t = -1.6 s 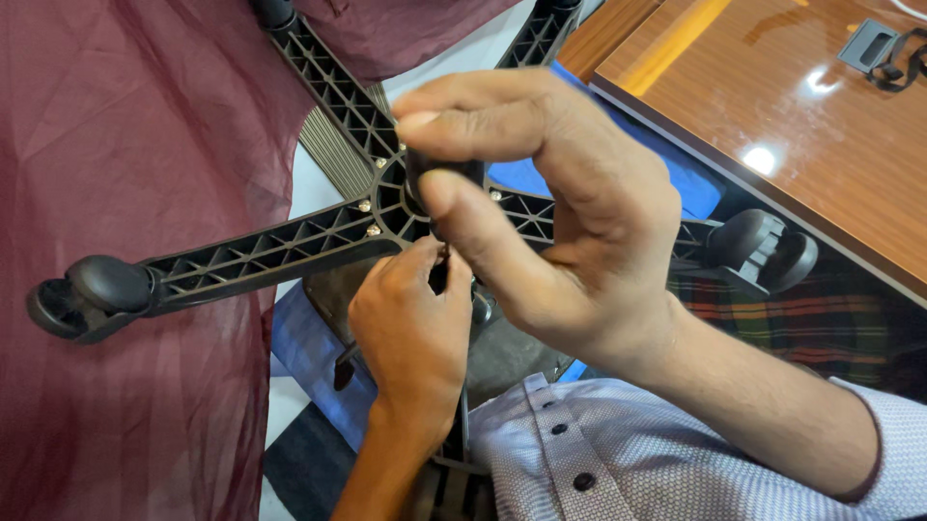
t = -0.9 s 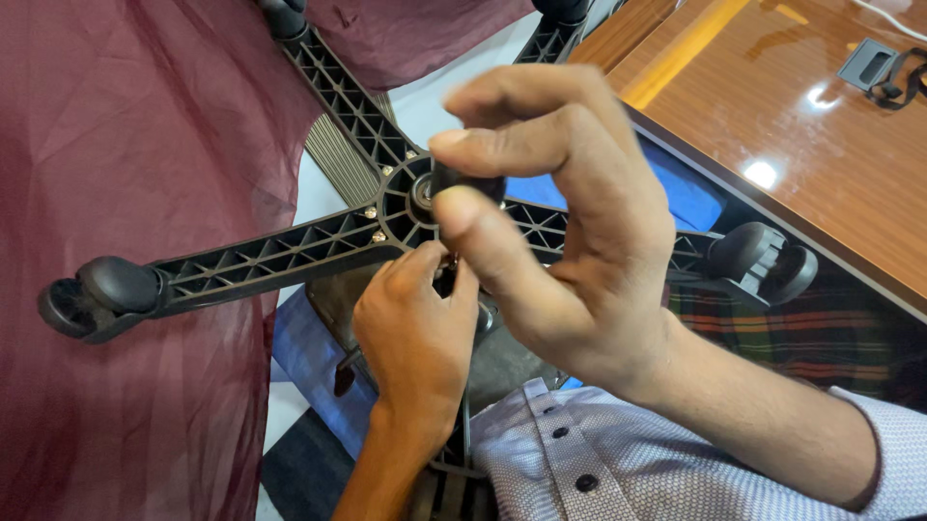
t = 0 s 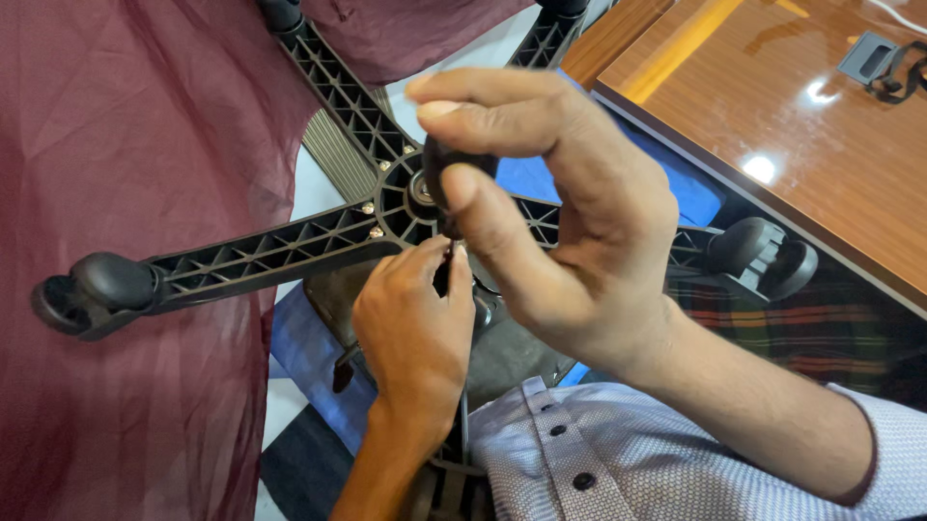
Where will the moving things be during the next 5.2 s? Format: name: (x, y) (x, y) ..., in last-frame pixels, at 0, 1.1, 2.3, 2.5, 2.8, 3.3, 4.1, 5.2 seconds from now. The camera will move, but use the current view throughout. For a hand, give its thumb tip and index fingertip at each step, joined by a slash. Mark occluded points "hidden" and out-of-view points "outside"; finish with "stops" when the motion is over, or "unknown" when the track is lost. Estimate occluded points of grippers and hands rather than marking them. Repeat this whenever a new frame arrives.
black-handled screwdriver: (453, 174) (459, 186) (465, 182) (441, 182) (458, 186) (445, 179) (434, 194) (456, 196)
left hand: (463, 247)/(450, 242) (466, 254)/(451, 262) (463, 254)/(448, 250) (460, 249)/(450, 245) (465, 259)/(448, 264) stops
right hand: (450, 193)/(456, 136) (402, 187)/(450, 147) (412, 173)/(458, 139) (429, 186)/(456, 149) (415, 199)/(449, 145) (423, 206)/(437, 143) (424, 207)/(433, 162) (404, 190)/(434, 160)

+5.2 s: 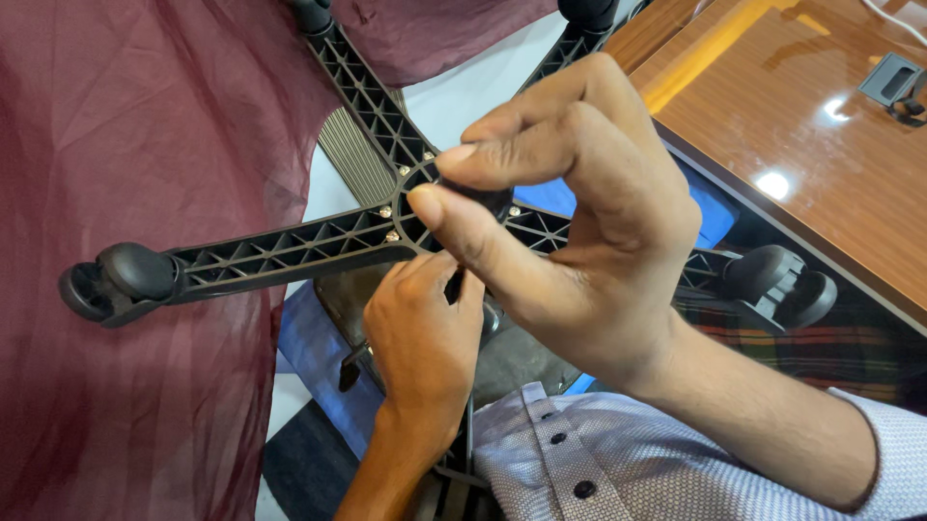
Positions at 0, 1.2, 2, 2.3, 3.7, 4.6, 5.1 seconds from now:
black-handled screwdriver: (478, 201) (474, 219) (481, 198) (465, 180) (466, 176) (465, 176) (461, 185)
right hand: (433, 195)/(465, 166) (415, 207)/(463, 177) (431, 188)/(472, 153) (466, 188)/(468, 143) (458, 181)/(459, 129) (432, 190)/(459, 149) (453, 203)/(458, 156)

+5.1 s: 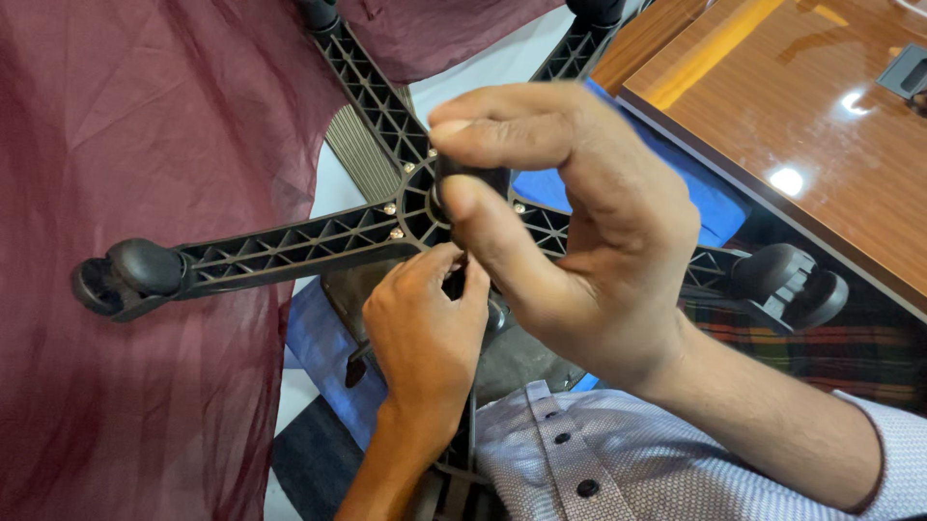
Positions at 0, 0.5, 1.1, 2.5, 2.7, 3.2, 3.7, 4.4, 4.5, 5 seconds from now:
black-handled screwdriver: (468, 179) (484, 189) (489, 164) (473, 186) (502, 192) (492, 184) (476, 192) (466, 182) (475, 180) (501, 169)
right hand: (460, 196)/(465, 149) (439, 184)/(465, 148) (441, 183)/(482, 136) (472, 183)/(486, 139) (445, 193)/(488, 146) (443, 192)/(485, 136) (433, 199)/(469, 158) (475, 180)/(473, 131) (475, 171)/(485, 125) (464, 152)/(501, 125)

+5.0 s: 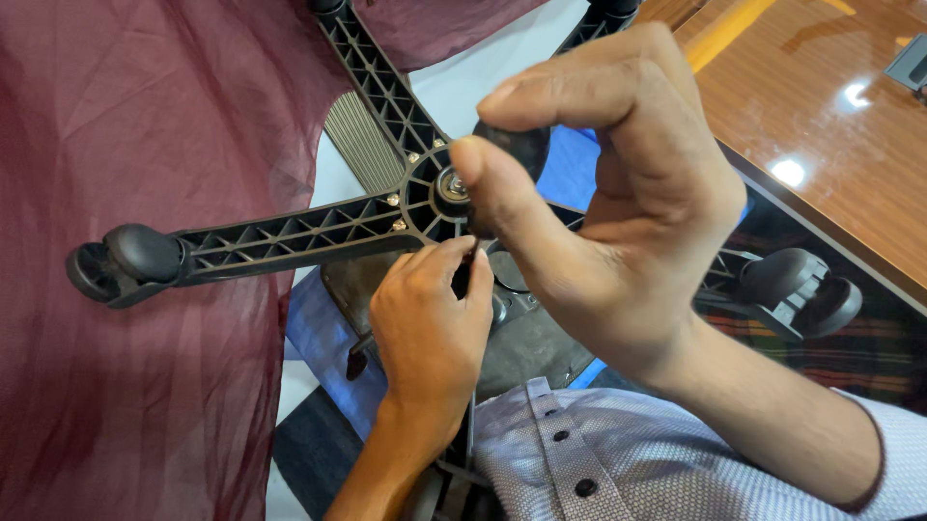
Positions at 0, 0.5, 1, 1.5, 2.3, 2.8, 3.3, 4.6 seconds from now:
black-handled screwdriver: (507, 159) (487, 181) (499, 187) (500, 174) (498, 181) (491, 200) (498, 185) (497, 154)
left hand: (484, 250)/(472, 240) (484, 251)/(470, 255) (484, 259)/(473, 259) (493, 258)/(473, 248) (489, 262)/(472, 252) (484, 262)/(467, 263) (488, 262)/(468, 274) (486, 251)/(472, 247)
right hand: (471, 141)/(512, 112) (435, 179)/(472, 139) (440, 176)/(492, 150) (450, 172)/(479, 138) (451, 171)/(493, 130) (436, 184)/(485, 158) (444, 171)/(498, 141) (469, 165)/(506, 122)

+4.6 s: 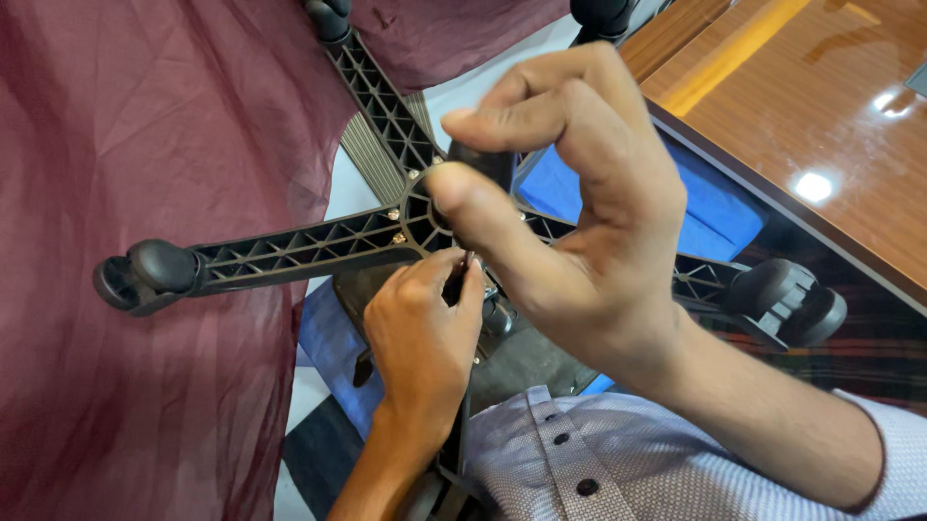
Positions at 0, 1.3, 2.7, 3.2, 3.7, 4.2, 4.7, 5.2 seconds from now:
black-handled screwdriver: (479, 169) (479, 177) (464, 197) (435, 207) (452, 196) (454, 196) (454, 210) (483, 189)
left hand: (477, 260)/(465, 256) (476, 264)/(461, 257) (474, 263)/(463, 263) (470, 267)/(457, 279) (467, 268)/(457, 263) (470, 263)/(457, 253) (468, 274)/(452, 277) (469, 268)/(458, 250)
right hand: (440, 179)/(471, 142) (439, 175)/(476, 137) (443, 203)/(459, 148) (438, 207)/(458, 159) (428, 199)/(456, 155) (438, 190)/(453, 157) (402, 204)/(437, 158) (417, 184)/(474, 152)

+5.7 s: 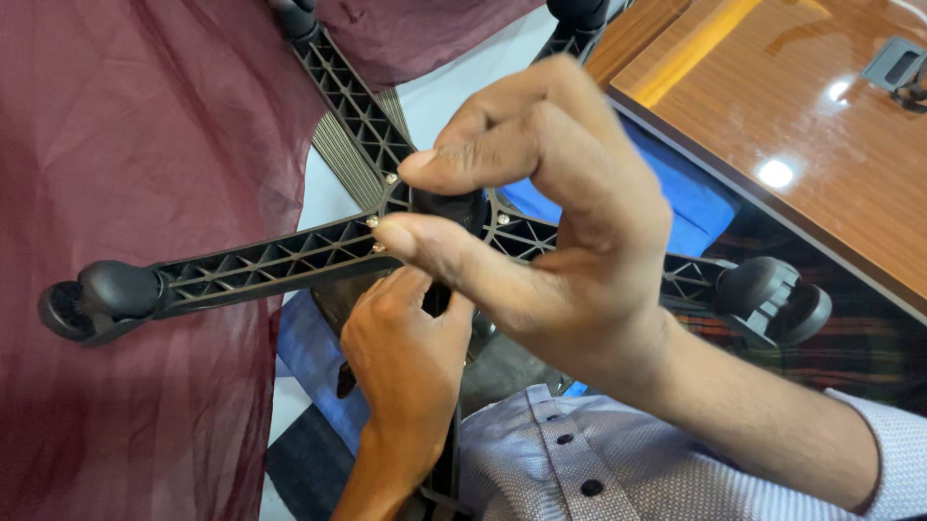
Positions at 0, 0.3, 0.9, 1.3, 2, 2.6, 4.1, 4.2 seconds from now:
black-handled screwdriver: (448, 211) (459, 232) (452, 201) (467, 218) (442, 233) (458, 232) (448, 228) (446, 228)
right hand: (392, 228)/(432, 173) (395, 224)/(432, 195) (433, 214)/(447, 172) (418, 226)/(462, 178) (421, 234)/(440, 191) (406, 221)/(445, 183) (439, 245)/(460, 193) (429, 248)/(451, 206)

